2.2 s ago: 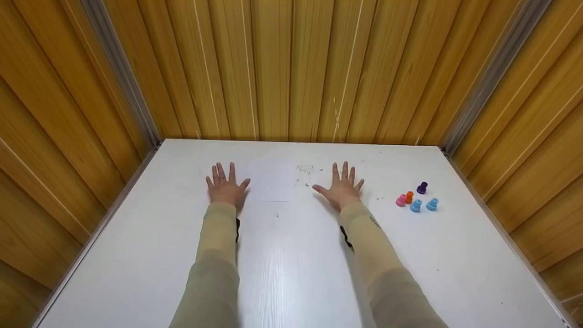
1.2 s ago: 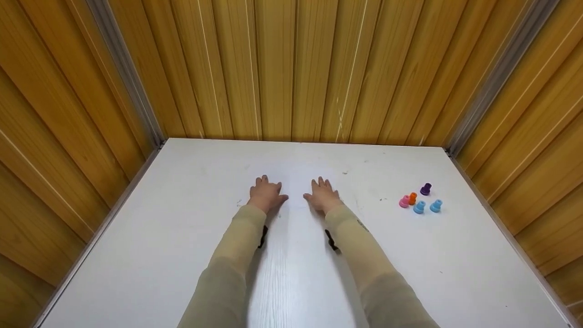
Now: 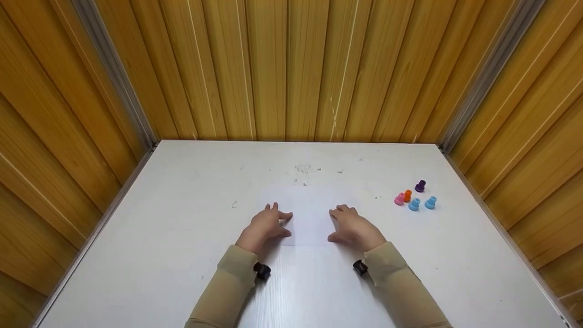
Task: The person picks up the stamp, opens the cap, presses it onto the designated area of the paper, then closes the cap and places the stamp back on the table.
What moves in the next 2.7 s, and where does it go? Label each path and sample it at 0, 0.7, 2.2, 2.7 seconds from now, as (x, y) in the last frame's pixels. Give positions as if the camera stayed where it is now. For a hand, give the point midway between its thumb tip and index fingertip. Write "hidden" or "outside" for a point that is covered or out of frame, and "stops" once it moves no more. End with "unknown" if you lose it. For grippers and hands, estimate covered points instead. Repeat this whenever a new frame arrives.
light blue stamp: (431, 202) hidden (433, 193) (372, 175)
right hand: (335, 229) (418, 178) (438, 191) (379, 172)

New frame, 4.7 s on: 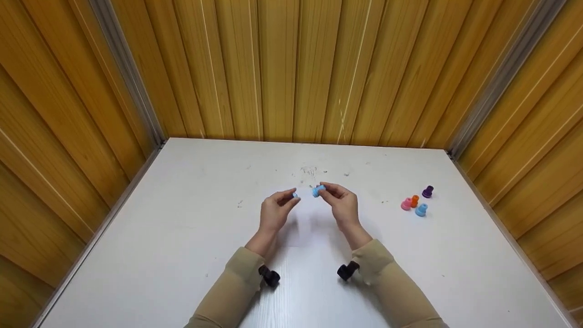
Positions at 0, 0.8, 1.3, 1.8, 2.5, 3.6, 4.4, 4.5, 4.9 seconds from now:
light blue stamp: (318, 190) (298, 193) (298, 195) (298, 195) (298, 194) (302, 197) stops
light blue stamp cap: (295, 196) (281, 194) (282, 195) (282, 195) (283, 195) (293, 199) (294, 199) (295, 199) (299, 198)
left hand: (303, 197) (287, 195) (288, 196) (289, 197) (289, 197) (299, 202) (301, 202) (300, 201) (293, 212)
right hand: (323, 190) (301, 194) (301, 198) (301, 200) (301, 200) (308, 197) (305, 199) (306, 199) (310, 197)

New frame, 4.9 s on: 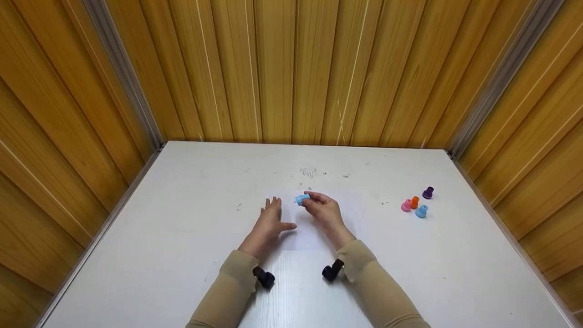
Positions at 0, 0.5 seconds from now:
light blue stamp: (302, 199) (333, 184)
right hand: (309, 199) (340, 184)

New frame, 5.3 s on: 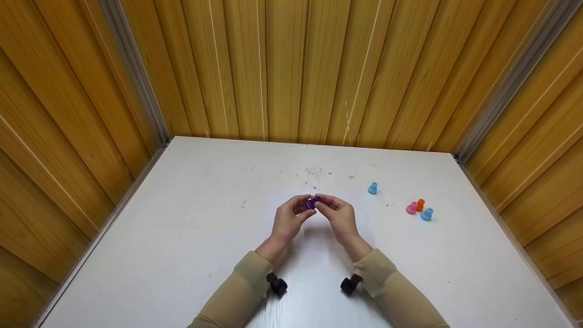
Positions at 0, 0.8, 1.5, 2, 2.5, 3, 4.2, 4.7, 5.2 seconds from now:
purple stamp: (312, 202) (314, 204) (322, 191) (317, 195) (316, 196) (316, 196) (322, 188) (310, 199) (309, 201)
purple stamp cap: (308, 205) (308, 207) (297, 197) (290, 194) (291, 194) (292, 196) (296, 200) (303, 202) (304, 202)
left hand: (319, 206) (318, 210) (305, 199) (298, 196) (299, 195) (300, 198) (305, 200) (310, 206) (310, 206)
right hand: (321, 202) (321, 205) (328, 193) (322, 196) (320, 200) (320, 201) (328, 189) (316, 201) (313, 204)

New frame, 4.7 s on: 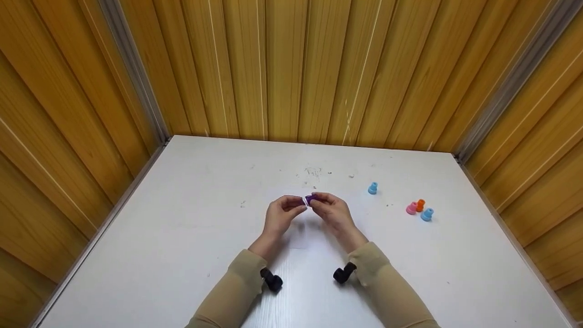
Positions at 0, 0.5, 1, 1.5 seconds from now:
purple stamp: (310, 200) (309, 201) (310, 201) (325, 196)
left hand: (309, 206) (310, 207) (303, 209) (298, 224)
right hand: (316, 202) (313, 204) (317, 201) (331, 196)

